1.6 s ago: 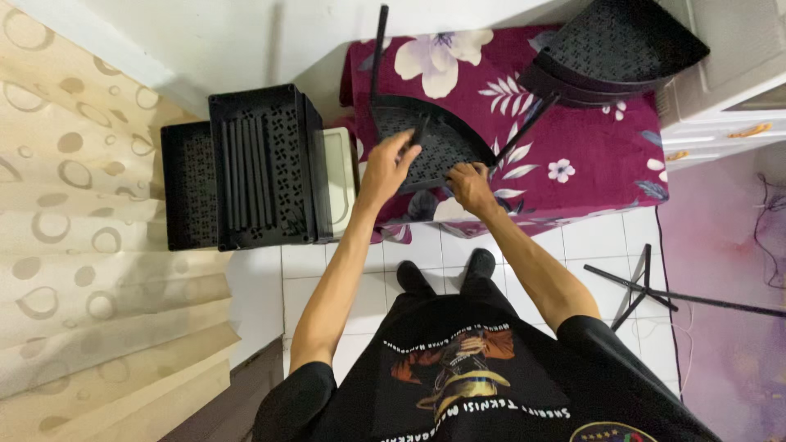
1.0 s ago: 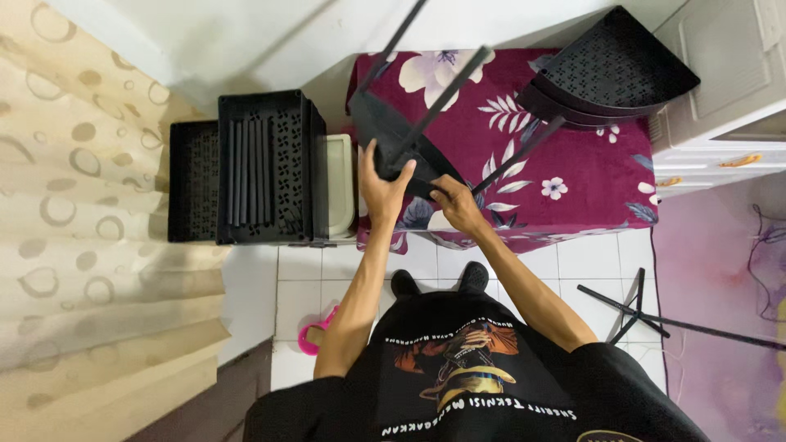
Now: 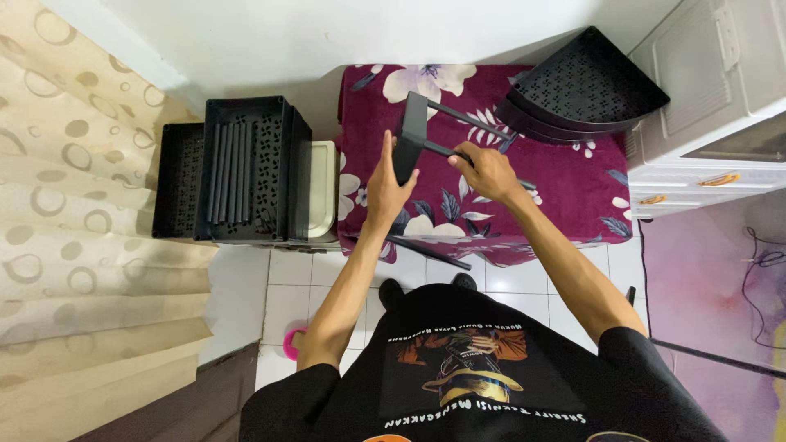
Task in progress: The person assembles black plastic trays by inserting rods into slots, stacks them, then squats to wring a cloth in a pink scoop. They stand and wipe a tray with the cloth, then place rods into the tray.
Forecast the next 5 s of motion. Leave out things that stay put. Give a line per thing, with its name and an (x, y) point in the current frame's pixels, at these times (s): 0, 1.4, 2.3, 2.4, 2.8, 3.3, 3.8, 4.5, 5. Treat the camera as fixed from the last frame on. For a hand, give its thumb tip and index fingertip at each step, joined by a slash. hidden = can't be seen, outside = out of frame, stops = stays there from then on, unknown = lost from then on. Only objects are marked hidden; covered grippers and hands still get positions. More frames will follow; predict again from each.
black perforated corner tray: (407, 153) (411, 143) (405, 142) (412, 144) (423, 159) (437, 151) stops
black plastic rod: (479, 167) (487, 167) (503, 181) (496, 188) (484, 184) (462, 204) (457, 209) (438, 178) (360, 199)
black plastic rod: (429, 252) (412, 250) (448, 238) (449, 243) (431, 247) (377, 178) (368, 168) (367, 152) (367, 152)
black plastic rod: (469, 120) (494, 130) (492, 50) (492, 54) (501, 76) (532, 122) (528, 135) (519, 126) (519, 126)
left hand: (417, 170)/(386, 131) (418, 156)/(405, 122) (374, 139)/(364, 129) (377, 143)/(367, 133) (386, 148)/(383, 141) (371, 181)/(379, 177) (378, 183)/(372, 175) (443, 203)/(435, 197) (368, 222)/(359, 217)
right hand: (451, 159)/(457, 156) (450, 150)/(449, 160) (474, 166)/(479, 175) (468, 167)/(472, 172) (469, 170)/(473, 175) (455, 185)/(458, 186) (449, 183)/(455, 189) (439, 182)/(437, 174) (361, 199)/(357, 193)

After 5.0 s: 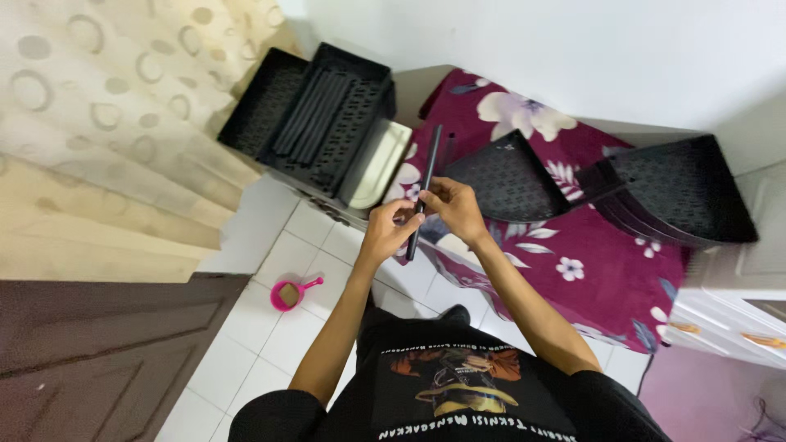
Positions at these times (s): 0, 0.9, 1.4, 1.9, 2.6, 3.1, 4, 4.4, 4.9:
black plastic rod: (425, 193) (343, 119) (337, 119) stops
black plastic rod: (447, 152) (447, 152) (447, 152) (447, 152) (448, 149) (445, 155) (444, 110) (430, 136) (343, 120)
left hand: (421, 217)/(415, 208) (341, 135)/(331, 132) (338, 135)/(330, 129) (408, 165)/(409, 159) (447, 164)/(446, 159) (451, 164)/(441, 160) (454, 144)/(437, 143) (431, 149)/(421, 145) (345, 138)/(338, 131)
right hand: (425, 193)/(422, 186) (343, 165)/(355, 159) (349, 166)/(359, 160) (480, 225)/(487, 217) (461, 211)/(465, 202) (465, 209)/(465, 206) (464, 205)/(465, 203) (415, 183)/(414, 180) (347, 170)/(353, 164)

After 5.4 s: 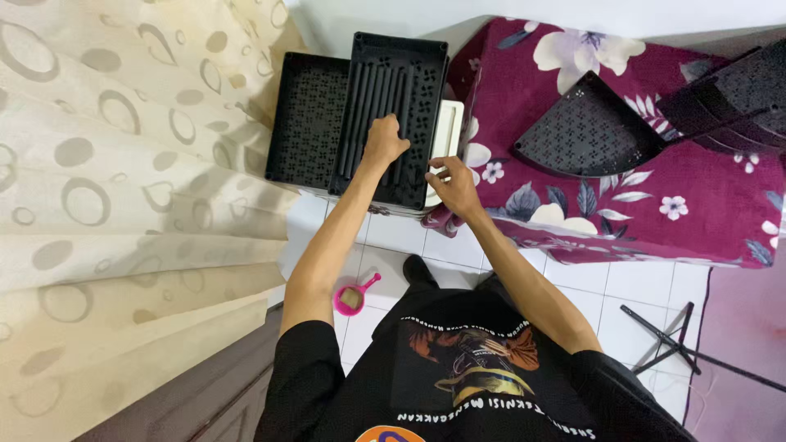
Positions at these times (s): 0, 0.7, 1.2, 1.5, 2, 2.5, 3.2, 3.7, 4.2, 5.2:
black perforated corner tray: (587, 130) (587, 130) (587, 130) (584, 134) (594, 135) (695, 130) (698, 128) (669, 120) (681, 128) (626, 136)
black plastic rod: (720, 125) (720, 125) (720, 125) (720, 125) (721, 107) (752, 106) (711, 114) (639, 117) (641, 171) outside
left hand: (405, 141)/(394, 131) (451, 140)/(441, 128) (572, 188)/(569, 172) (592, 193)/(592, 173) (612, 176)/(620, 168) (718, 180)/(724, 166) (729, 129)/(748, 113) (682, 128)/(685, 104) (664, 104)/(639, 102) (654, 168)/(678, 93)
right hand: (429, 178)/(432, 165) (505, 168)/(509, 159) (627, 208)/(628, 203) (646, 212)/(645, 205) (689, 189)/(689, 180) (714, 154)/(764, 116) (696, 154)/(762, 104) (667, 152)/(730, 99) (696, 125)/(737, 79) (715, 141)/(687, 168)

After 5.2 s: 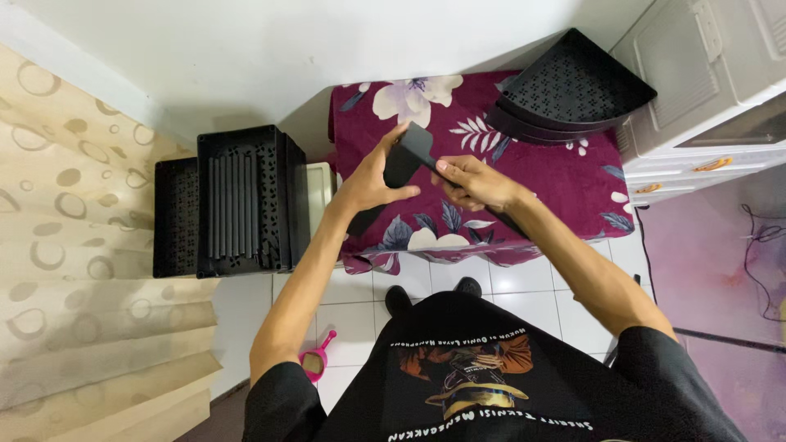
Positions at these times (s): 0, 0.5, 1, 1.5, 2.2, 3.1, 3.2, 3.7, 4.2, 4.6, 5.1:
black perforated corner tray: (395, 169) (394, 190) (402, 173) (417, 157) (412, 153) (410, 142) (416, 146) (428, 169) (443, 142) (440, 153) (440, 155)
black plastic rod: (479, 200) (483, 187) (483, 205) (480, 216) (474, 218) (494, 189) (504, 179) (495, 171) (493, 182) (480, 197) (479, 199)
left hand: (418, 190)/(405, 130) (423, 184)/(418, 141) (424, 179)/(423, 145) (427, 174)/(430, 143) (421, 149)/(413, 131) (382, 107)/(375, 98) (388, 105)/(382, 100) (415, 116)/(403, 97) (431, 202)/(437, 192) (419, 198)/(424, 196) (440, 199)/(439, 187)
right hand: (440, 160)/(438, 185) (438, 175)/(452, 178) (440, 168)/(454, 197) (452, 167)/(464, 199) (457, 156)/(457, 189) (463, 167)/(471, 184) (461, 161)/(480, 153) (470, 153)/(478, 150) (480, 162)/(484, 160) (466, 181)/(467, 187) (481, 171)/(470, 179)

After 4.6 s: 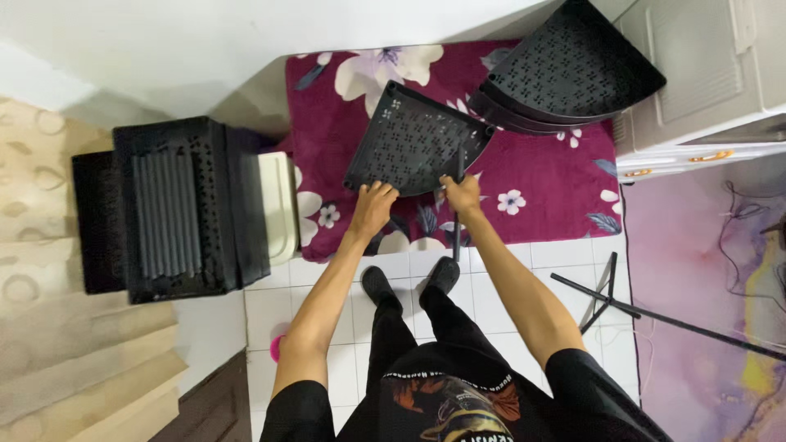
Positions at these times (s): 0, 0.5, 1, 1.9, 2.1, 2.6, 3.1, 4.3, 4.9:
black plastic rod: (458, 196) (457, 202) (390, 189) (192, 200) (210, 198) (200, 212) stops
left hand: (389, 197)/(395, 194) (412, 201)/(412, 188) (398, 218)/(385, 214) (210, 213)/(195, 213) (228, 215)/(210, 215) (214, 210)/(196, 205) (341, 217)/(332, 205) (400, 213)/(406, 208) (311, 182)/(311, 159)
right hand: (443, 177)/(444, 184) (459, 169)/(447, 177) (390, 162)/(374, 164) (235, 239)/(238, 225) (232, 238)/(236, 223) (235, 242)/(237, 222) (370, 225)/(372, 212) (453, 212)/(443, 193) (448, 229)/(444, 224)

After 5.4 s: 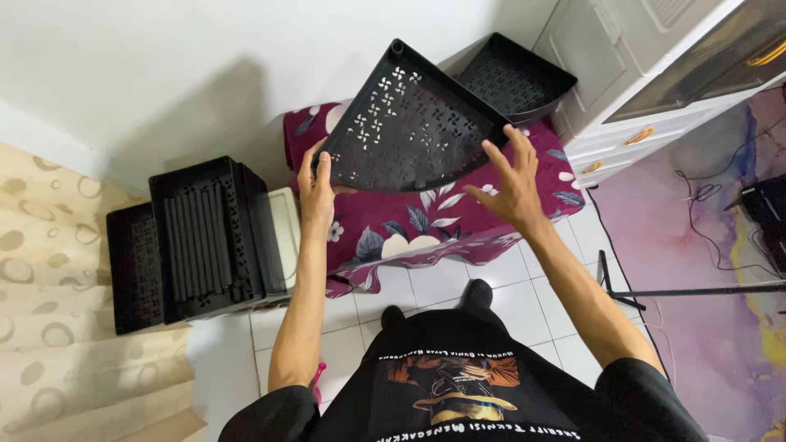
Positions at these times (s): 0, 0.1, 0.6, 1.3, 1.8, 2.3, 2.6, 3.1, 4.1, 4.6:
black perforated corner tray: (409, 129) (423, 122) (501, 80) (492, 73) stops
left hand: (324, 153)/(331, 140) (337, 144)/(344, 131) (477, 123)/(453, 89) (489, 118)/(487, 116) (491, 118)/(489, 113) (497, 121)/(491, 97) (491, 132)/(476, 99) (434, 204)/(405, 171) (373, 311)/(340, 287) outside
right hand: (469, 189)/(486, 143) (484, 182)/(495, 132) (549, 133)/(563, 119) (546, 109)/(552, 98) (545, 109)/(551, 100) (534, 113)/(540, 90) (505, 139)/(510, 112) (450, 196)/(452, 153) (393, 298)/(382, 259) (389, 405)/(368, 378)

